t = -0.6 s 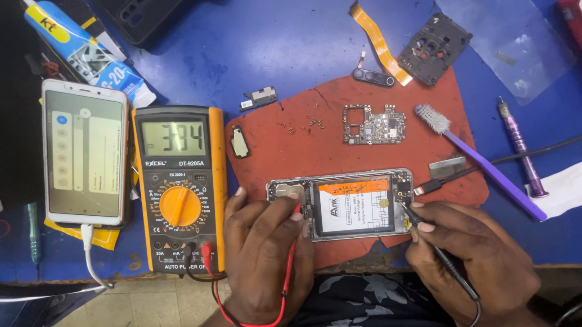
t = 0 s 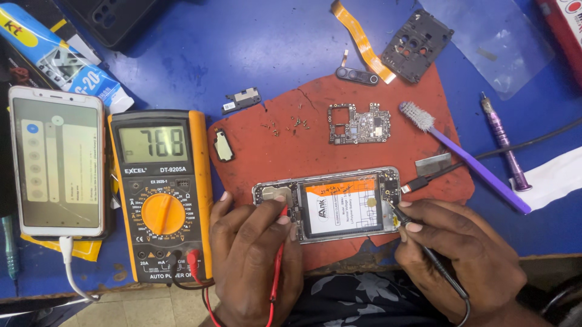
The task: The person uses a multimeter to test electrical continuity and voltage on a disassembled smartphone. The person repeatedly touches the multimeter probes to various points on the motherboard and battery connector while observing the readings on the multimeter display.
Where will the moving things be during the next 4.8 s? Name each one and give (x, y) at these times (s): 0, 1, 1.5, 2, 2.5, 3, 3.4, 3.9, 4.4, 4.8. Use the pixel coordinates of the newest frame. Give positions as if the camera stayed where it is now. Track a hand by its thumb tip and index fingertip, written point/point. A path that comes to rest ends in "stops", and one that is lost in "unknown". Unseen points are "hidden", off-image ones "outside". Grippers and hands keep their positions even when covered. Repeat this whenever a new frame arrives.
red multimeter probe: (279, 254) (279, 256) (281, 251) (289, 249) (288, 247) (290, 252) (290, 252) (290, 251) stops
black multimeter probe: (431, 256) (431, 258) (463, 225) (464, 226) (462, 224) (458, 226) (447, 226) (454, 226) (461, 221) (458, 223)
left hand: (290, 228)/(284, 221) (290, 231)/(283, 224) (292, 225)/(287, 216) (297, 222)/(293, 215) (293, 221)/(290, 214) (297, 218)/(296, 214) (295, 222)/(294, 215) (296, 221)/(296, 212) stops
right hand: (394, 234)/(407, 229) (395, 241)/(417, 229) (424, 207)/(445, 196) (424, 212)/(444, 201) (424, 213)/(442, 202) (420, 220)/(431, 206) (417, 216)/(429, 207) (420, 217)/(435, 206) (427, 204)/(448, 196) (423, 206)/(443, 199)

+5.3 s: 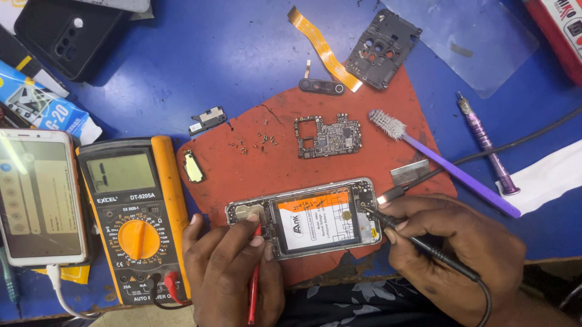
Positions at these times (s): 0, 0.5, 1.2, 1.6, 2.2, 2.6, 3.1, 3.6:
red multimeter probe: (255, 275) (255, 276) (255, 277) (254, 276) (255, 276) (254, 280) (254, 285) (253, 314)
black multimeter probe: (425, 246) (423, 245) (424, 247) (422, 246) (435, 250) (452, 228) (465, 277) (442, 294)
left hand: (266, 243)/(256, 239) (266, 243)/(257, 239) (268, 245)/(257, 240) (267, 243)/(256, 241) (266, 244)/(257, 240) (267, 247)/(258, 244) (266, 251)/(257, 249) (261, 264)/(258, 260)
right hand: (390, 228)/(409, 221) (390, 228)/(408, 222) (390, 230)/(409, 223) (391, 231)/(408, 223) (400, 228)/(422, 220) (427, 218)/(425, 210) (417, 254)/(424, 224) (405, 261)/(421, 261)

